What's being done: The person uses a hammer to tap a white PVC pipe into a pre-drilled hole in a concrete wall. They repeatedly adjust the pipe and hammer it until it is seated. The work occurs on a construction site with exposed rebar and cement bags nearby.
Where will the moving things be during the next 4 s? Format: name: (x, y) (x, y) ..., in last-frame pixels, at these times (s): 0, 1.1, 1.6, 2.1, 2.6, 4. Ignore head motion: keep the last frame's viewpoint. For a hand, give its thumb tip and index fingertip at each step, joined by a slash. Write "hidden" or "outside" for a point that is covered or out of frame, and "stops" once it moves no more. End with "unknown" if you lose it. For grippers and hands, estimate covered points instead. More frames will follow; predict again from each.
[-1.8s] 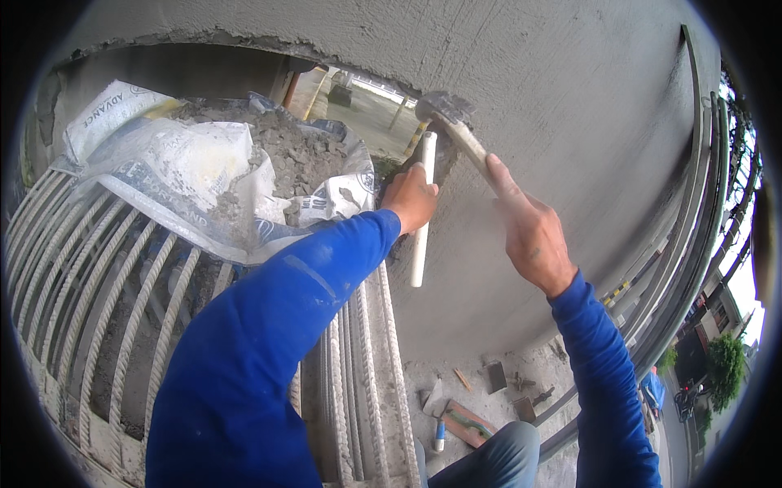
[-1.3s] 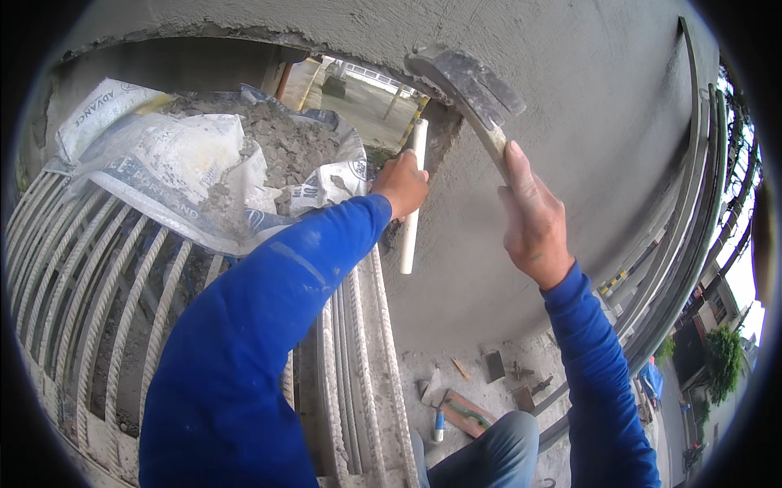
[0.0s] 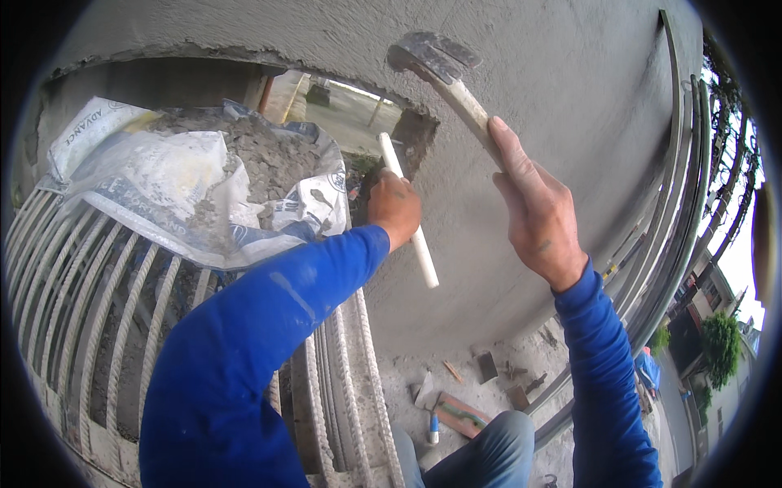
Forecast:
claw hammer: (470, 112) (438, 138) (444, 160) (433, 162) (434, 139) (474, 387)
short white PVC pipe with nail: (408, 211) (406, 209) (381, 181) (380, 201) (392, 207) (343, 196)
left hand: (404, 179)/(395, 183) (411, 182)/(398, 179) (375, 147)/(373, 154) (382, 162)/(374, 167) (395, 188)/(388, 185) (358, 151)/(350, 160)
right hand: (497, 181)/(498, 120) (474, 193)/(463, 148) (473, 207)/(467, 162) (459, 202)/(453, 158) (454, 194)/(452, 145) (474, 388)/(470, 381)

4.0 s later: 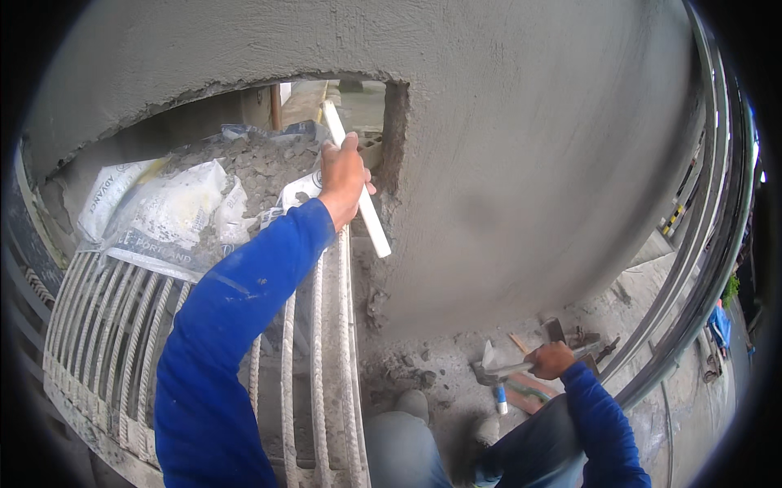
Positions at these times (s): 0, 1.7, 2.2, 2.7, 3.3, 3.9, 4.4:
claw hammer: (533, 365) (523, 368) (523, 365) (511, 358) (530, 372) stops
short white PVC pipe with nail: (357, 181) (343, 177) (345, 188) (348, 200) (408, 249) (410, 238) (439, 221)
right hand: (533, 366)/(530, 358) (516, 383)/(516, 378) (517, 383)/(514, 377) (503, 376)/(503, 371) (534, 382)/(528, 379) stops

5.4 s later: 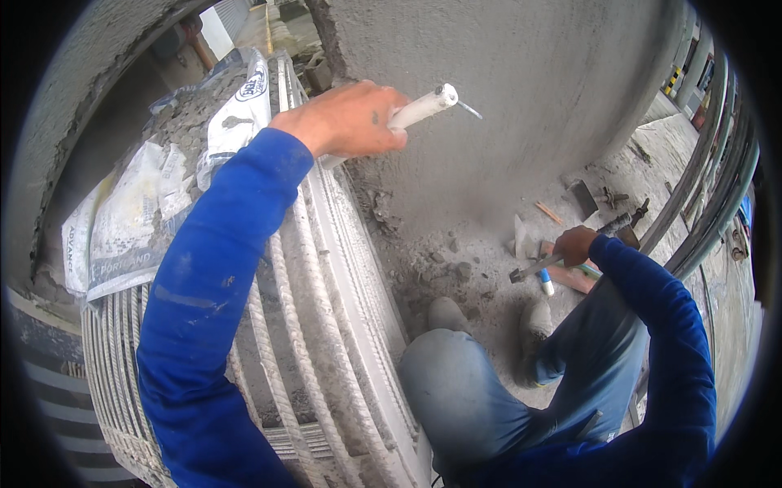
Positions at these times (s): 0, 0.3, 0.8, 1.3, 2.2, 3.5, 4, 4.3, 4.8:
short white PVC pipe with nail: (393, 123) (385, 136) (378, 142) (376, 141) (374, 143) (460, 74) (460, 86) (435, 47) (371, 24)
left hand: (395, 139)/(395, 112) (379, 155)/(382, 131) (371, 163)/(373, 143) (371, 159)/(370, 142) (371, 162)/(372, 145) (476, 98)/(434, 68) (474, 107)/(440, 75) (467, 52)/(428, 48) outside/(359, 8)

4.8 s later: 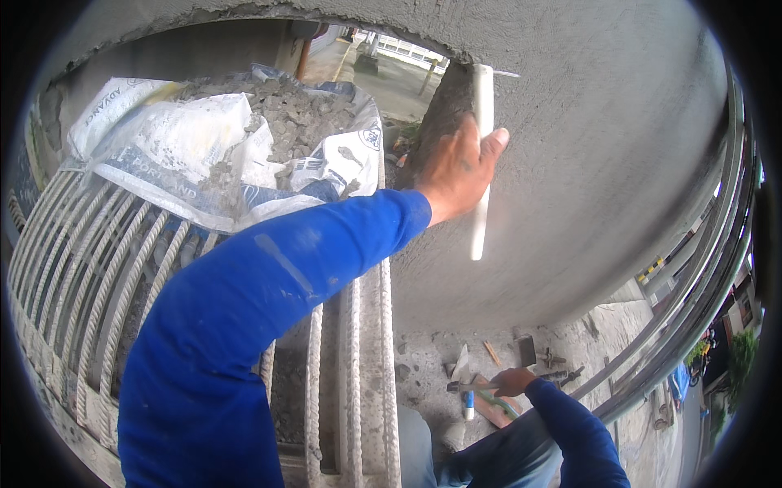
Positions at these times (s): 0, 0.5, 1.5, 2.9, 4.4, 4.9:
claw hammer: (501, 384) (506, 365) (535, 129) (493, 101) (530, 140) (555, 126)
short white PVC pipe with nail: (483, 161) (461, 172) (431, 155) (414, 126) (433, 133) (429, 155)
left hand: (509, 133)/(477, 140) (460, 122)/(445, 138) (454, 138)/(427, 131) (427, 129)/(412, 122) (432, 134)/(421, 122) (436, 121)/(420, 123)
right hand: (496, 397)/(492, 386) (498, 374)/(503, 369) (547, 176)/(540, 109) (521, 149)/(505, 95) (536, 179)/(540, 136) (564, 174)/(566, 119)

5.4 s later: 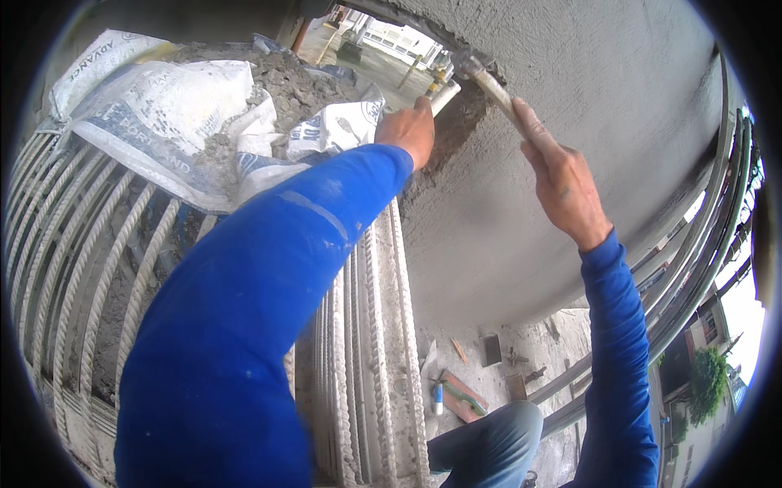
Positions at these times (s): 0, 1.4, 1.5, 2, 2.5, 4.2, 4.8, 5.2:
claw hammer: (499, 98) (523, 119) (532, 114) (493, 111) (497, 118) (617, 115) (584, 102) (542, 108)
short white PVC pipe with nail: (415, 128) (416, 151) (420, 153) (414, 136) (413, 140) (422, 128) (434, 124) (440, 120)
left hand: (421, 127)/(413, 113) (428, 132)/(417, 129) (436, 135)/(423, 136) (421, 137)/(410, 129) (428, 133)/(413, 130) (441, 126)/(436, 113) (458, 110)/(445, 99) (467, 108)/(452, 95)
right hand: (526, 150)/(521, 101) (535, 139)/(525, 73) (543, 135)/(536, 74) (519, 150)/(504, 108) (513, 159)/(504, 110) (623, 168)/(624, 127) (600, 156)/(600, 107) (566, 158)/(560, 113)

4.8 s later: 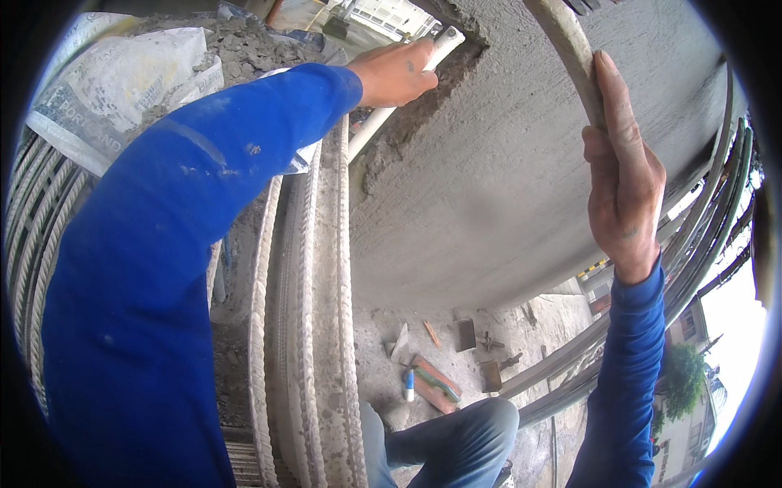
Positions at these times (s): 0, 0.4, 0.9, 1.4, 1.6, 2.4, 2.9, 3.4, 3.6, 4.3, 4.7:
claw hammer: (579, 63) (525, 73) (517, 79) (529, 78) (580, 108) (472, 24) (469, 31) (462, 46) (441, 22) (590, 176) (482, 314)
short white PVC pipe with nail: (398, 91) (406, 87) (402, 86) (387, 64) (398, 77) (328, 45) (351, 44) (352, 45) (345, 48) (334, 50) (380, 62)
left hand: (426, 75)/(413, 65) (436, 73)/(420, 60) (430, 74)/(414, 59) (408, 64)/(397, 48) (413, 75)/(406, 60) (340, 22)/(335, 24) (343, 14)/(333, 19) (343, 12)/(333, 20) (341, 17)/(333, 18) (336, 59)/(349, 54) (378, 90)/(383, 82)
right hand: (595, 132)/(601, 70) (551, 133)/(547, 78) (540, 137)/(540, 82) (539, 142)/(545, 82) (570, 171)/(592, 115) (523, 85)/(500, 25) (532, 81)/(500, 38) (508, 69)/(472, 30) (501, 66)/(463, 20) (585, 226)/(607, 180) (479, 327)/(465, 339)

